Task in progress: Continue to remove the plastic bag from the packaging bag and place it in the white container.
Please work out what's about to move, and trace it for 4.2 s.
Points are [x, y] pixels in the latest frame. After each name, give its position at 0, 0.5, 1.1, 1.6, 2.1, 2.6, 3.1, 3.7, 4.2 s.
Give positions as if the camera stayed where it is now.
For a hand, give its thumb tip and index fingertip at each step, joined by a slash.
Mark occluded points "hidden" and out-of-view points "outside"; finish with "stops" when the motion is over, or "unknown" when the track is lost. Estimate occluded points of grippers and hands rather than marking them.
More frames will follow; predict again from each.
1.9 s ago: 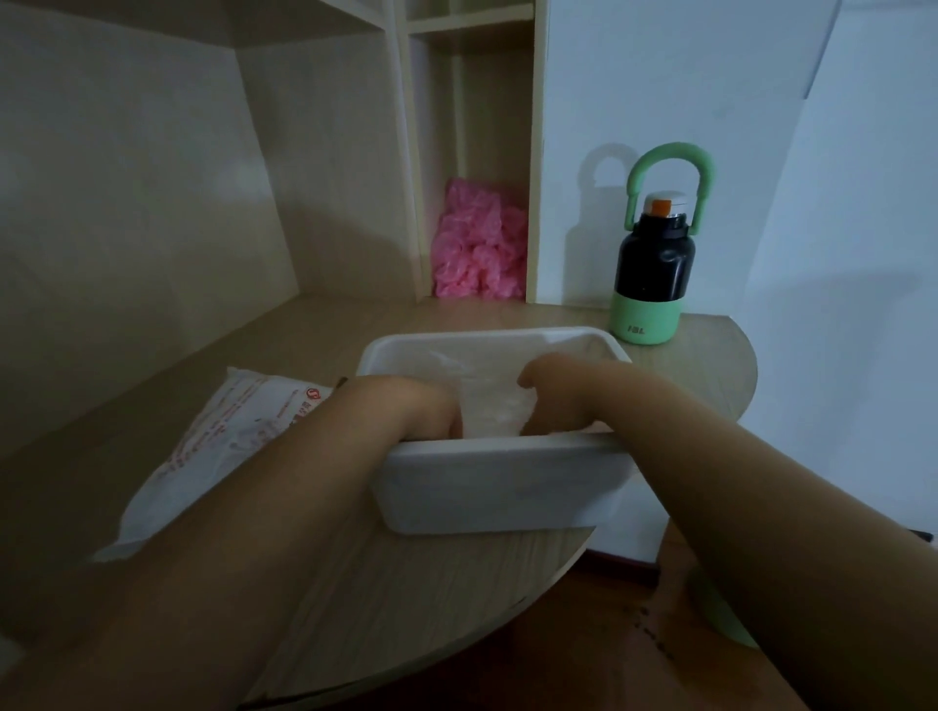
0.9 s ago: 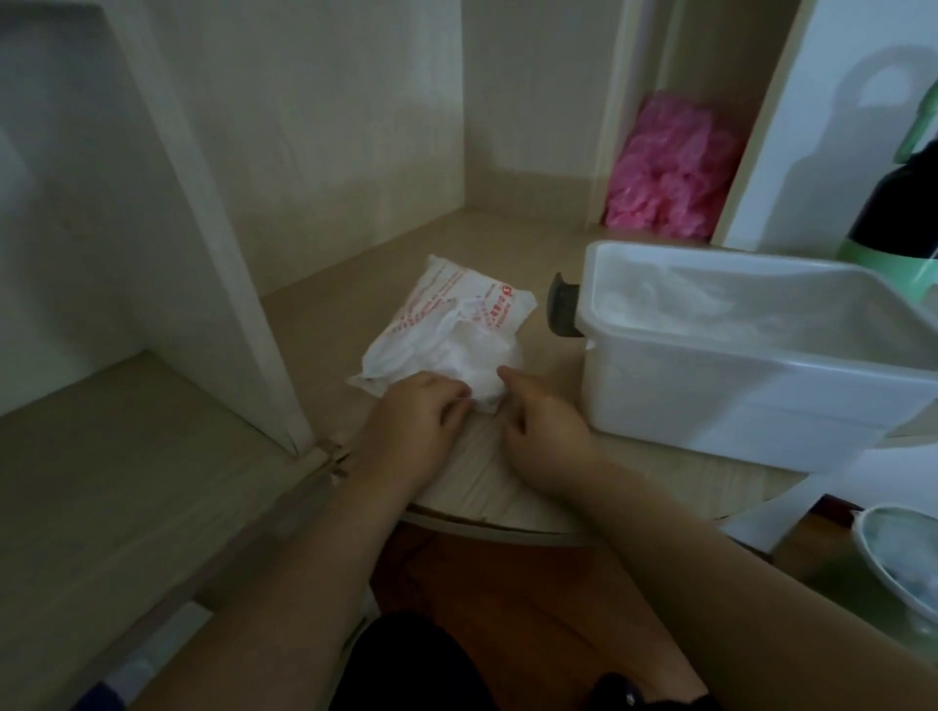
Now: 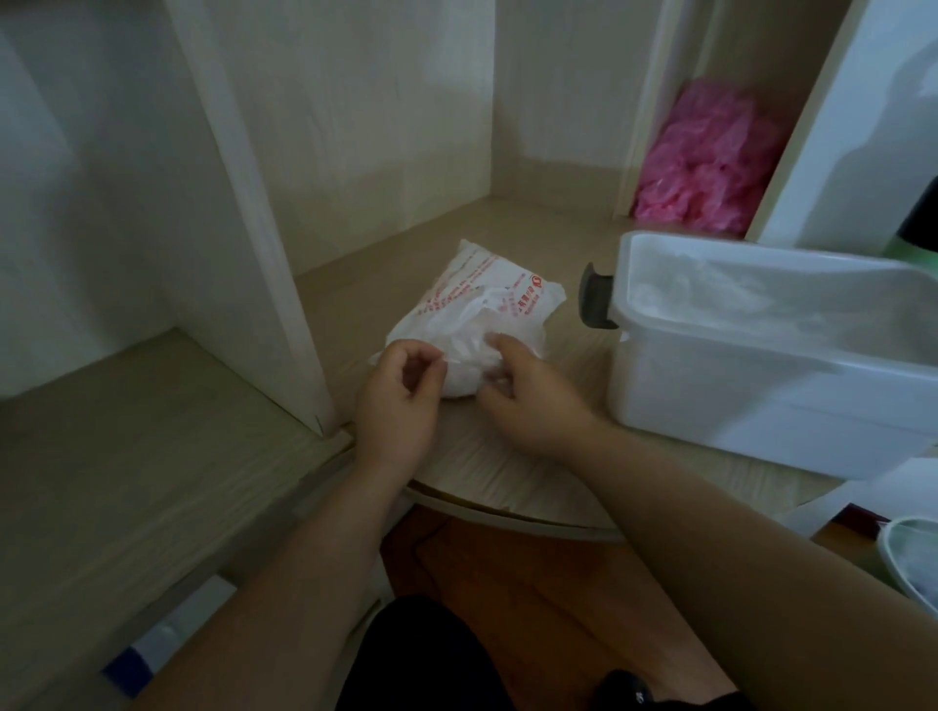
white packaging bag with red print: [472, 312] [489, 296] [500, 358] [500, 358] [500, 358] [500, 358] [500, 358] [500, 358] [473, 313]
clear plastic glove: hidden [443, 314] [500, 341] [727, 310] [822, 271] [841, 281] [812, 289] [796, 295] [796, 295]
left hand: [446, 359]/[449, 355] [388, 268]/[391, 268] [546, 210]/[558, 206] [657, 242]/[654, 225] [759, 170]/[726, 198] [755, 310]/[741, 284] [734, 345]/[726, 310] [643, 236]/[670, 208] [500, 395]/[479, 355]
right hand: [473, 379]/[480, 324] [459, 393]/[464, 377] [559, 231]/[534, 141] [759, 167]/[736, 195] [802, 137]/[815, 189] [911, 257]/[910, 265] [780, 354]/[774, 286] [742, 223]/[735, 182] [513, 361]/[503, 322]

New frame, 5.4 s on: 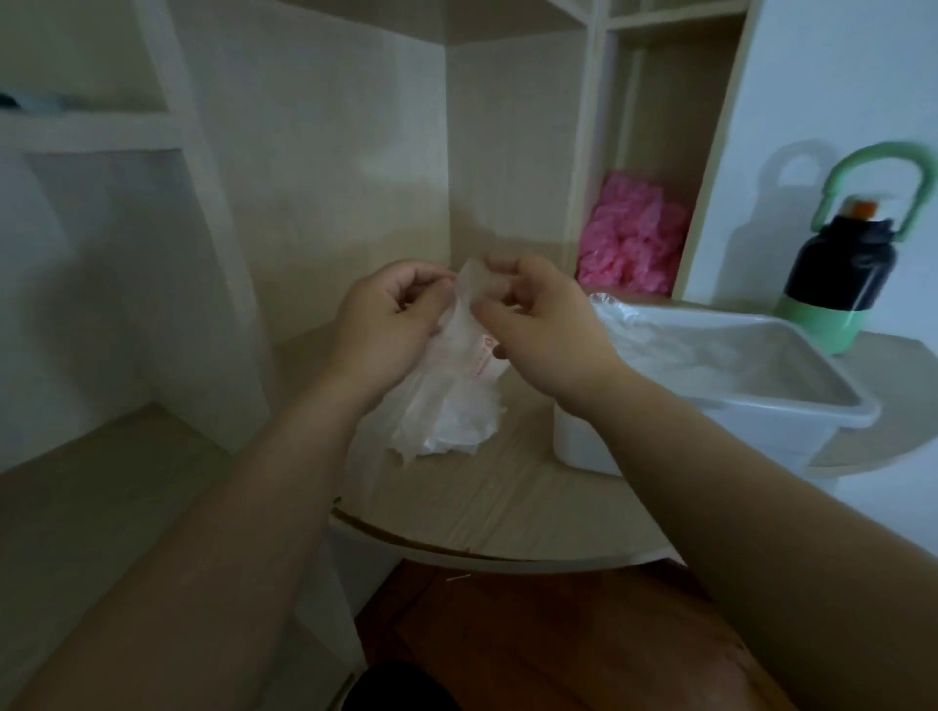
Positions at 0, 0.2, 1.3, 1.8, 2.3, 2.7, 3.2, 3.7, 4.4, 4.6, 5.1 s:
white packaging bag with red print: [457, 403] [457, 403] [457, 403] [457, 403] [457, 403] [457, 403] [457, 403] [432, 375] stops
clear plastic glove: [432, 374] [474, 368] [626, 313] [689, 350] [659, 375] [645, 361] stops
left hand: [450, 275]/[464, 273] [546, 328]/[508, 246] [573, 247]/[560, 247] [651, 377]/[648, 357] [614, 397]/[630, 382] [631, 345]/[634, 342] [424, 388]/[436, 364] [446, 431]/[447, 437] [435, 437]/[439, 438] stops
right hand: [476, 296]/[479, 253] [556, 279]/[548, 273] [715, 266]/[709, 288] [745, 310]/[766, 312] [686, 408]/[672, 364] [671, 347]/[664, 302] [452, 371]/[435, 352] [478, 442]/[473, 390] [472, 445]/[469, 401] [478, 437]/[479, 385] [469, 446]/[468, 394]

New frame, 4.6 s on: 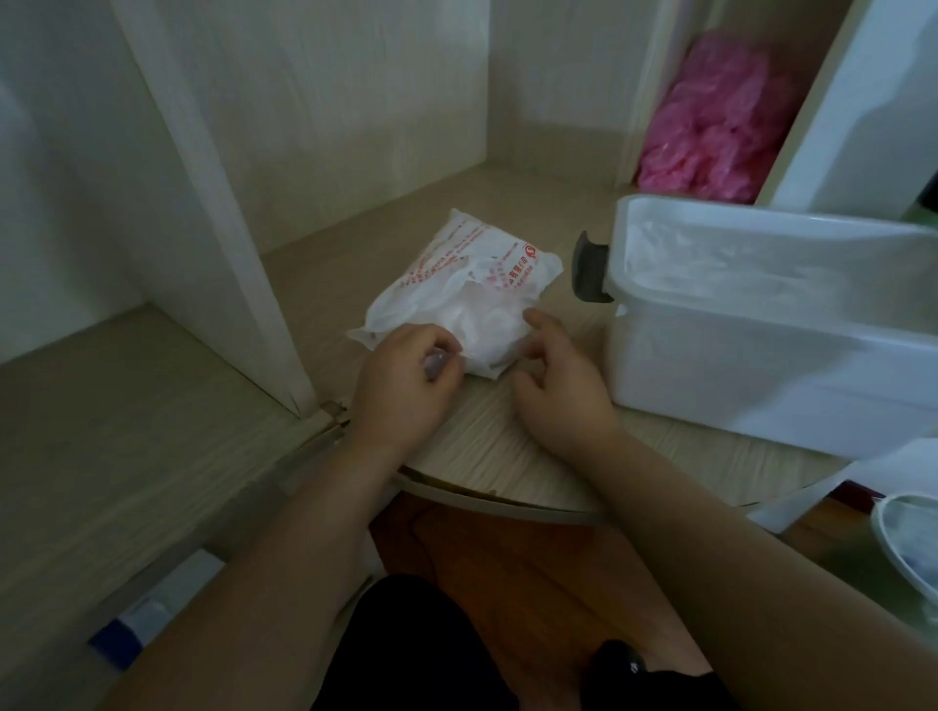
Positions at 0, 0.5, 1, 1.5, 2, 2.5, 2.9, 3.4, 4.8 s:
white packaging bag with red print: [462, 287] [461, 287] [458, 285] [478, 276] [484, 326] stops
clear plastic glove: hidden hidden hidden [431, 266] [609, 301] [747, 291] [755, 256] [840, 266] [803, 285]
left hand: [459, 351]/[459, 348] [463, 357]/[466, 354] [416, 326]/[425, 327] [384, 207]/[401, 214] [575, 108]/[612, 133] [640, 183]/[671, 194] [782, 131]/[765, 124] [745, 281]/[740, 243] [465, 271]/[484, 246]
right hand: [514, 362]/[519, 300] [503, 372]/[504, 309] [482, 371]/[483, 315] [482, 376]/[478, 337] [637, 140]/[636, 157] [851, 173]/[854, 177] [850, 83]/[829, 116] [904, 218]/[916, 226] [514, 261]/[485, 244]

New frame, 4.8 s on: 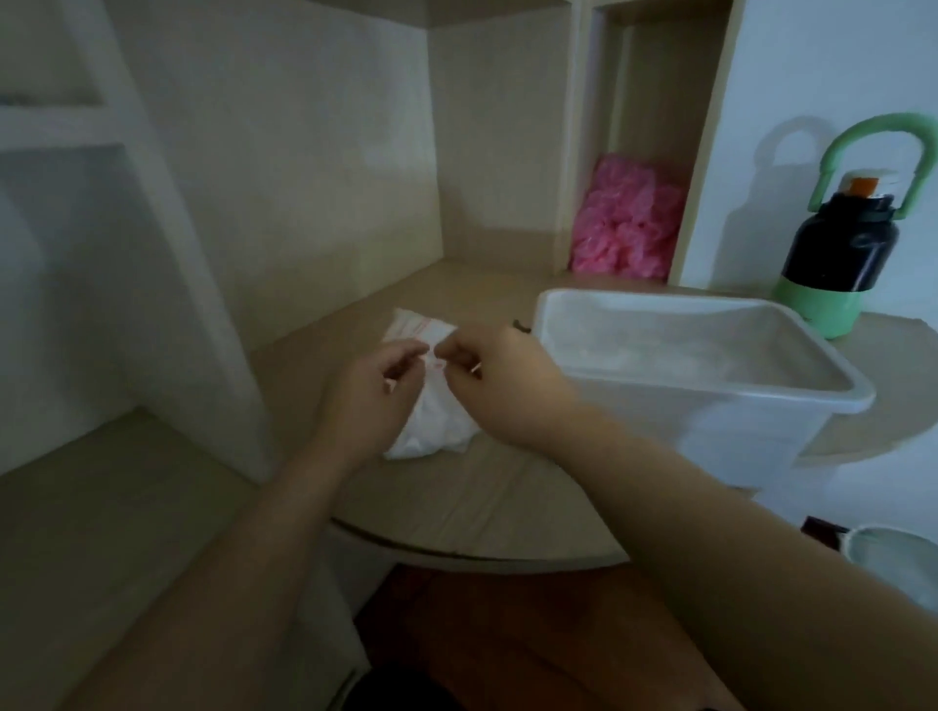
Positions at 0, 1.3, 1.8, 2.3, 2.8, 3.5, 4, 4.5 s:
white packaging bag with red print: [428, 388] [430, 366] [439, 407] [439, 407] [439, 407] [439, 407] [439, 407] [415, 373]
clear plastic glove: hidden [397, 376] [427, 361] [543, 322] [650, 346] [637, 382] [666, 347] [666, 347]
left hand: [420, 361]/[435, 340] [337, 337]/[345, 346] [450, 253]/[459, 269] [568, 267]/[574, 289] [654, 316]/[675, 302] [617, 384]/[636, 368] [513, 275]/[526, 256] [447, 438]/[442, 424]
right hand: [454, 353]/[432, 341] [426, 458]/[431, 412] [502, 250]/[499, 261] [631, 232]/[641, 248] [747, 312]/[742, 325] [687, 398]/[676, 365] [559, 283]/[545, 263] [471, 430]/[462, 393]

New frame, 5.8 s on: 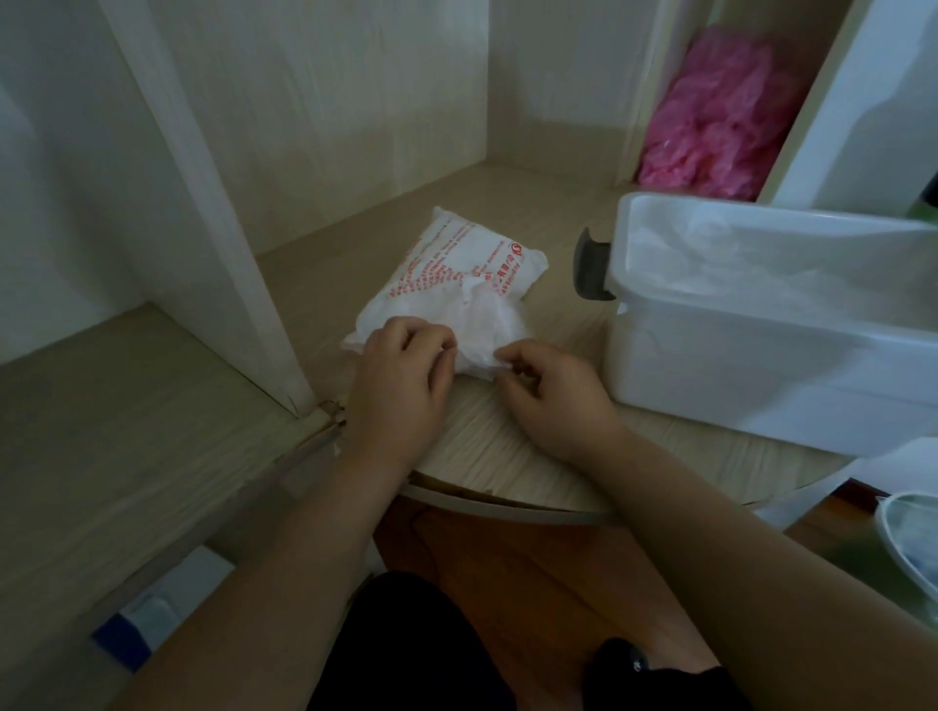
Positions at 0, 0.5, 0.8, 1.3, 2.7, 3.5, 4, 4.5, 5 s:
white packaging bag with red print: [450, 289] [452, 289] [467, 280] [467, 298] [467, 298] [467, 298] [467, 298] [454, 289] [461, 285]
clear plastic glove: hidden hidden [454, 326] [456, 248] [815, 277] [756, 271] stops
left hand: [450, 346]/[447, 351] [443, 338]/[449, 342] [397, 312]/[405, 317] [404, 177]/[413, 185] [740, 259]/[748, 227] [720, 188]/[739, 161] [490, 364]/[489, 326] [457, 355]/[466, 343] [441, 333]/[444, 332]
right hand: [496, 366]/[488, 347] [484, 379]/[499, 303] [460, 398]/[476, 334] [495, 283]/[489, 197] [917, 207]/outside [771, 214]/[748, 205] [497, 324]/[489, 288] [506, 369]/[506, 307] [482, 388]/[474, 342]

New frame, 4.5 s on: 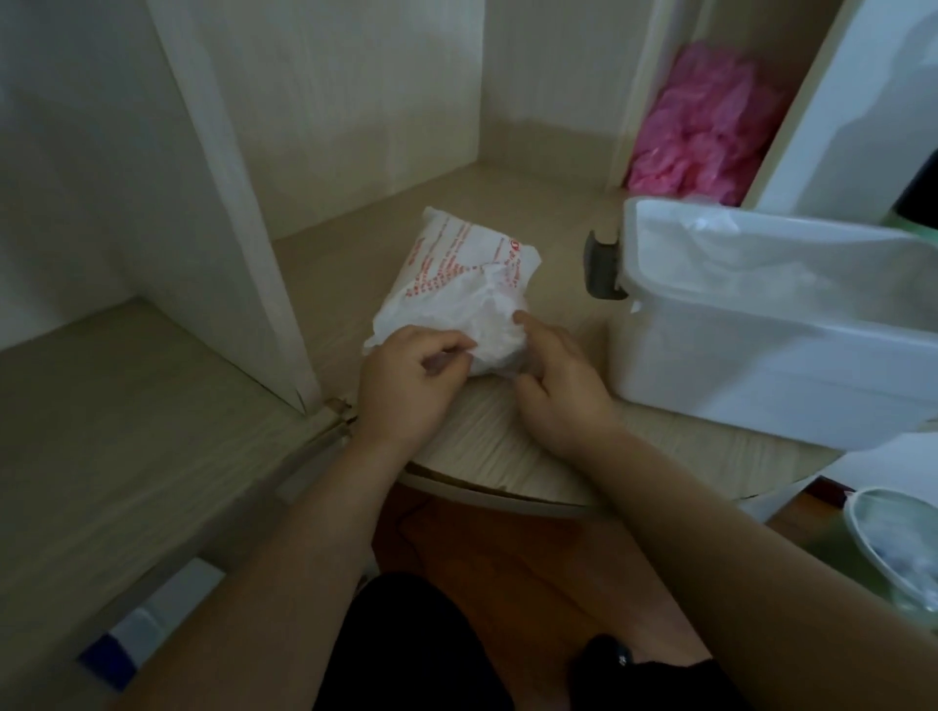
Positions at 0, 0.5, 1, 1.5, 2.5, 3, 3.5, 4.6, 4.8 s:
white packaging bag with red print: [457, 287] [465, 283] [478, 271] [483, 322] [483, 322] [483, 322] [483, 322] [460, 283] [456, 283]
clear plastic glove: hidden [485, 316] [442, 255] [481, 297] [778, 243] [775, 266] [750, 267] stops
left hand: [465, 353]/[473, 341] [452, 330]/[455, 329] [380, 162]/[385, 173] [551, 170]/[571, 199] [706, 118]/[692, 76] [720, 319]/[729, 276] [751, 212]/[755, 211] [457, 335]/[465, 344] [437, 332]/[445, 332]
right hand: [514, 366]/[512, 306] [491, 385]/[480, 340] [480, 365]/[473, 336] [544, 176]/[554, 198] [920, 218]/[909, 238] [787, 312]/[780, 256] [778, 242]/[778, 200] [524, 358]/[528, 299] [502, 371]/[497, 309]

